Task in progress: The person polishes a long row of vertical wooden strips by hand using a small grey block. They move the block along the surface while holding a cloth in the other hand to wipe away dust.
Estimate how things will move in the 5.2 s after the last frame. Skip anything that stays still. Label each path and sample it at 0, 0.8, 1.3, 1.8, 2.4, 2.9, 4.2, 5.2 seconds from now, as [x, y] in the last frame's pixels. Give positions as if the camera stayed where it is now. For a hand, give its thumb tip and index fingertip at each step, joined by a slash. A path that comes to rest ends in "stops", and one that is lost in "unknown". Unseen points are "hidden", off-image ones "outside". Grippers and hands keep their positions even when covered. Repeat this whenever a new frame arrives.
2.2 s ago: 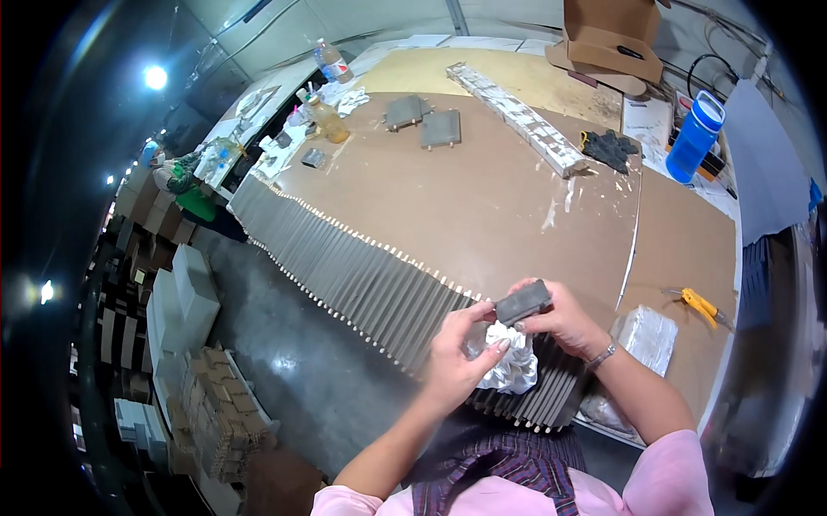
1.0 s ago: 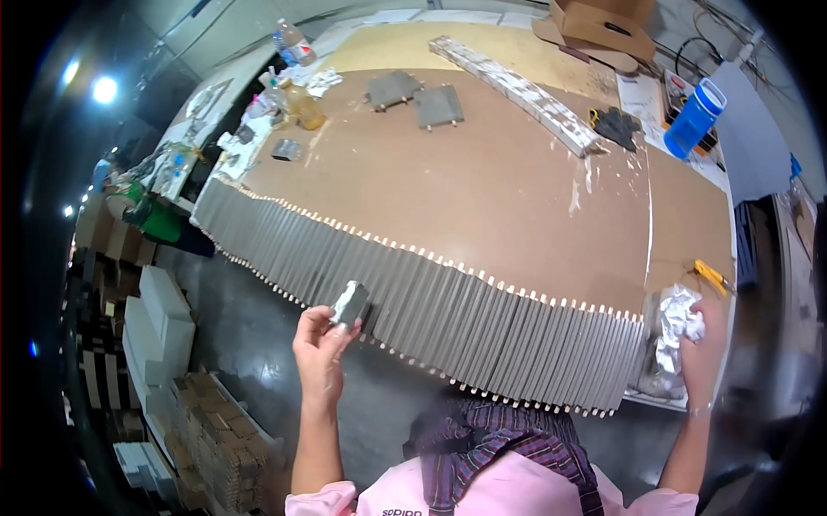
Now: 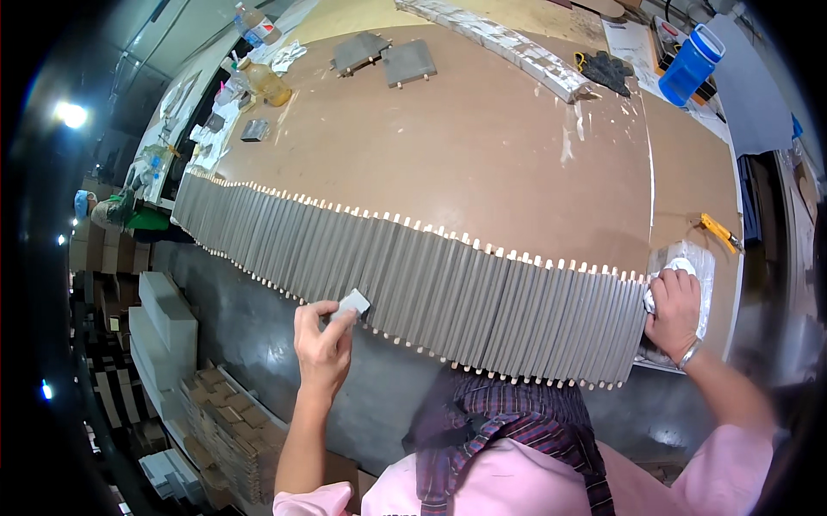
small grey sanding block: [350, 307] [373, 233] [356, 300] [298, 299] [241, 218] [239, 206] [247, 220] [277, 236]
left hand: [344, 322]/[353, 308] [354, 254]/[369, 228] [327, 306]/[349, 288] [300, 317]/[298, 291] [239, 233]/[238, 212] [225, 221]/[235, 204] [251, 237]/[245, 221] [269, 254]/[274, 231]

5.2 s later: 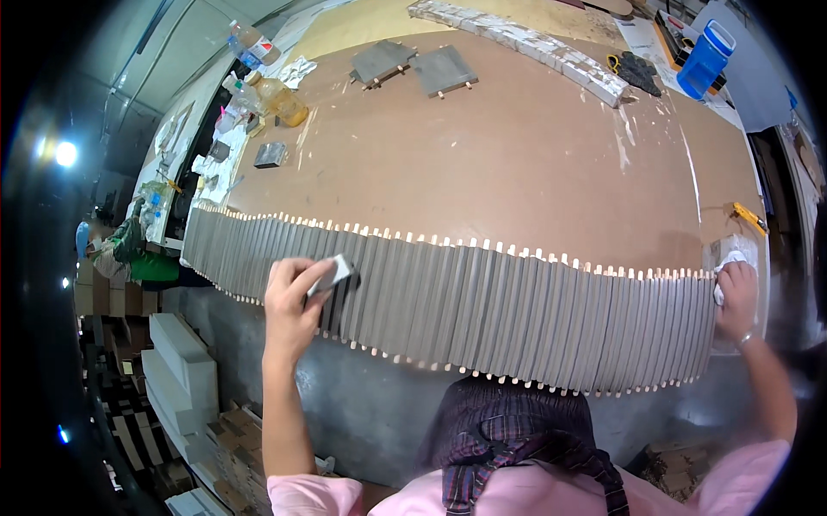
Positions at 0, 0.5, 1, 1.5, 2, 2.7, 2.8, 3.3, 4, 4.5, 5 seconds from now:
small grey sanding block: [331, 275] [386, 260] [393, 242] [374, 239] [411, 285] [410, 305] [410, 305] [410, 305] [410, 305] [410, 305] [399, 286]
left hand: [322, 296]/[329, 269] [365, 273]/[384, 252] [370, 262]/[392, 239] [362, 259]/[379, 238] [395, 313]/[418, 292] outside/[648, 511] outside/[659, 505] outside/[696, 505] [662, 456]/[684, 402] [583, 409]/[572, 379] [394, 304]/[384, 293]

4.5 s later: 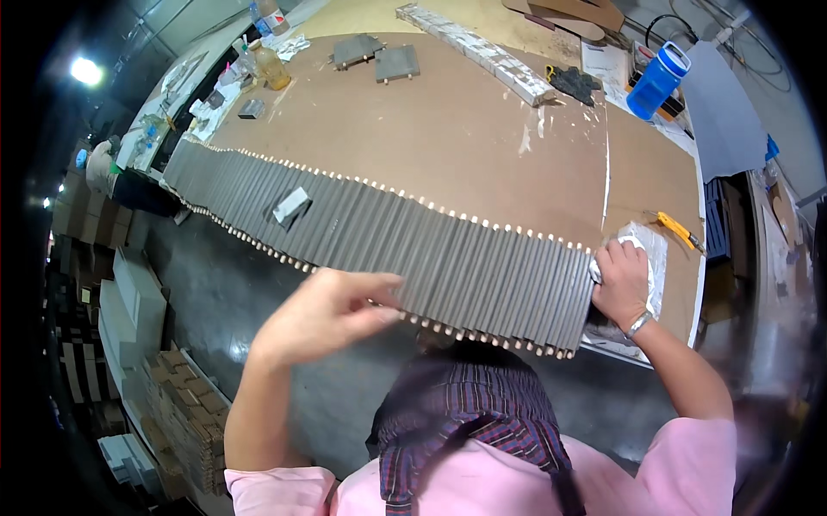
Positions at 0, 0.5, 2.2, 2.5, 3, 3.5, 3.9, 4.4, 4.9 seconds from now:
small grey sanding block: [291, 206] [302, 207] [344, 208] [314, 188] [523, 289] [566, 300] [567, 270] [562, 259] [420, 154]
crumpled white cloth: [611, 255] [617, 258] [616, 258] [614, 257] [619, 259] [593, 261] [599, 261] [616, 252] [617, 249]
left hand: [386, 304]/[388, 281] [296, 221]/[290, 209] [318, 213]/[320, 200] [303, 198]/[302, 185] [495, 299]/[507, 285] [543, 310]/[562, 302] [551, 289]/[570, 278] [549, 261]/[560, 247] [410, 144]/[414, 146]
right hand: [605, 279]/[603, 262] [609, 282]/[606, 266] [607, 282]/[604, 268] [600, 281]/[597, 265] [599, 273]/[596, 268] [587, 263]/[584, 256] [590, 251]/[586, 247] [613, 235]/[613, 233] [613, 243]/[614, 235]

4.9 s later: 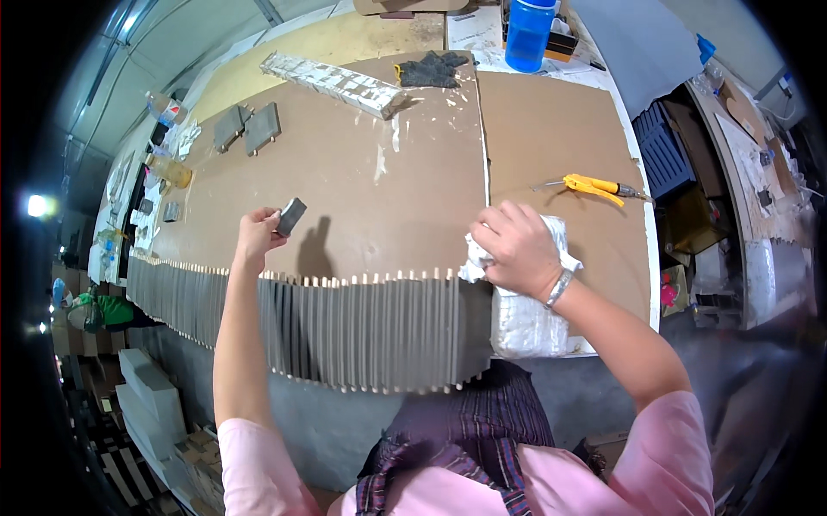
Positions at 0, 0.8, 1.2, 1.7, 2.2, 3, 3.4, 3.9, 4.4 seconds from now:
crumpled white cloth: [498, 254] [482, 244] [313, 319] [430, 348] [397, 369] [429, 317] [424, 311] [377, 338] [388, 294]
left hand: [277, 213]/[284, 211] [343, 278]/[346, 251] [313, 329]/[294, 287] [427, 372]/[455, 353] [420, 390]/[436, 381] [455, 329]/[464, 306] [429, 333]/[410, 312] [374, 339]/[358, 316] [429, 305]/[455, 281]
right hand: [492, 248]/[485, 240] [489, 230]/[487, 216] [423, 288]/[400, 222] [470, 287]/[458, 271] [470, 293]/[465, 275] [481, 270]/[454, 252] [479, 269]/[453, 259] [479, 277]/[461, 263] [480, 269]/[460, 265]

